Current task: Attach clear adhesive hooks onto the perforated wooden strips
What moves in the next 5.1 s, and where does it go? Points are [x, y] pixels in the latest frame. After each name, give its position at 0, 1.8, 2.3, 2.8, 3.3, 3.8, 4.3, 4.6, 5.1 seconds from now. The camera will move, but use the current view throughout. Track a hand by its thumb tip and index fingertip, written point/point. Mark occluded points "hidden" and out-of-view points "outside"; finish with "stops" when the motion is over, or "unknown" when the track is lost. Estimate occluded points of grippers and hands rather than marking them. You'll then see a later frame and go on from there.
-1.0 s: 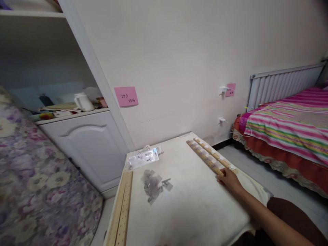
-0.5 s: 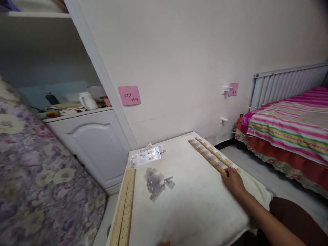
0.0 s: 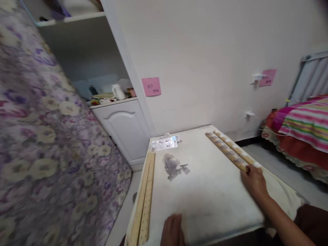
perforated wooden strip: [148, 195] [156, 194] [172, 193] [188, 191] [203, 200] [202, 203] [202, 204] [209, 207] [209, 207]
left hand: [176, 231]/[179, 218] [160, 225]/[157, 226] unknown
right hand: [244, 172]/[246, 168] [239, 182]/[238, 177] unknown

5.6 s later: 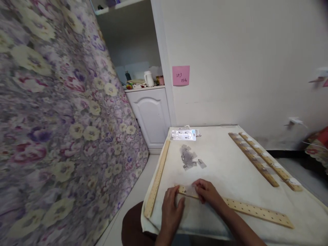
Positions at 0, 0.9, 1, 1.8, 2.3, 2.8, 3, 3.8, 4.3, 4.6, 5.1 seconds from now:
clear adhesive hook: [191, 188] [178, 186] [178, 186] [177, 187] [177, 186] [177, 187] [177, 187] [178, 187] [177, 187] [177, 186] [175, 167]
left hand: [182, 197]/[180, 187] [177, 195]/[177, 189] [177, 195]/[176, 188] [175, 195]/[174, 188] [176, 205]/[180, 197] [176, 209]/[180, 194] [175, 208]/[180, 194] [176, 208]/[181, 194] [176, 208]/[181, 193] [175, 208]/[180, 193] [174, 210]/[180, 194]
right hand: [194, 188]/[193, 188] [182, 183]/[179, 182] [180, 182]/[178, 182] [180, 182]/[177, 182] [180, 182]/[177, 182] [180, 181]/[176, 181] [180, 181]/[177, 181] [180, 183]/[177, 181] [180, 187]/[176, 180] [180, 186]/[177, 180] [211, 200]/[208, 190]

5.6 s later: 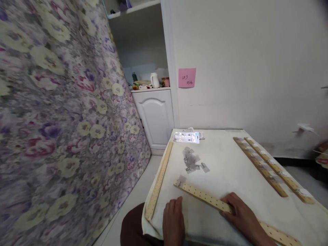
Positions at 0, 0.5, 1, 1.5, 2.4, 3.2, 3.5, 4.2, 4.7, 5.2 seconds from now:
perforated wooden strip: [227, 208] [213, 201] [209, 201] stops
clear adhesive hook: [205, 167] [205, 167] [203, 166] [207, 161] [184, 177] stops
left hand: [176, 214]/[181, 199] [178, 208]/[183, 199] [180, 201]/[183, 199] [180, 202]/[183, 198] [181, 203]/[182, 189] [180, 200]/[184, 184] stops
right hand: [226, 212]/[224, 209] [210, 202]/[210, 197] [204, 169]/[207, 167] [209, 164]/[210, 164] [186, 176]/[185, 176] [188, 172]/[185, 173] [188, 173]/[184, 173] stops

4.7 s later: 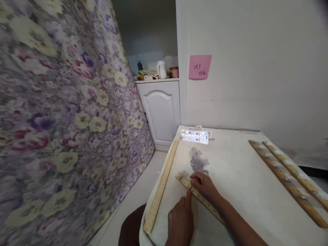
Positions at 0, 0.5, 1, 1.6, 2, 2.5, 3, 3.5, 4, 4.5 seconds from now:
clear adhesive hook: hidden hidden hidden hidden hidden [203, 173] [206, 168] [215, 185] [209, 219] [212, 230]
left hand: [186, 210]/[190, 192] [186, 209]/[189, 191] [185, 210]/[189, 191] [186, 210]/[189, 191] [185, 211]/[189, 191] [186, 210]/[187, 195] [186, 209]/[188, 196] [187, 207]/[189, 197] [213, 228]/[210, 224] [214, 231]/[209, 236]
right hand: [193, 182]/[191, 179] [193, 181]/[191, 178] [193, 181]/[191, 179] [191, 183]/[191, 178] [193, 180]/[192, 176] [211, 175]/[208, 175] [210, 173]/[208, 173] [220, 186]/[222, 190] [213, 220]/[215, 221] [220, 221]/[218, 224]

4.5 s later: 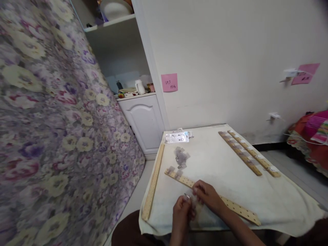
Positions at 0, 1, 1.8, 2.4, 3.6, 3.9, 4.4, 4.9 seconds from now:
clear adhesive hook: [190, 198] [190, 198] [186, 181] stops
left hand: [191, 198]/[190, 204] [187, 196]/[186, 202] [184, 187]/[186, 190] [182, 190]/[185, 191] [182, 202]/[186, 187] stops
right hand: [194, 190]/[194, 193] [192, 195]/[193, 196] [188, 176]/[186, 177] [188, 176]/[186, 176] [189, 176]/[187, 176] [189, 176]/[187, 176] [188, 178]/[187, 176] [187, 179]/[186, 175]

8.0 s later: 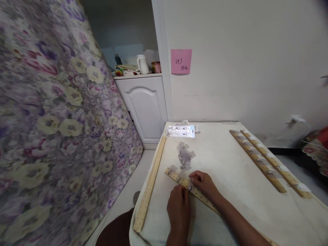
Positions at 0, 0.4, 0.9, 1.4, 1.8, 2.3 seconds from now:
left hand: [185, 191]/[186, 192] [184, 202]/[187, 191] [185, 205]/[188, 189] stops

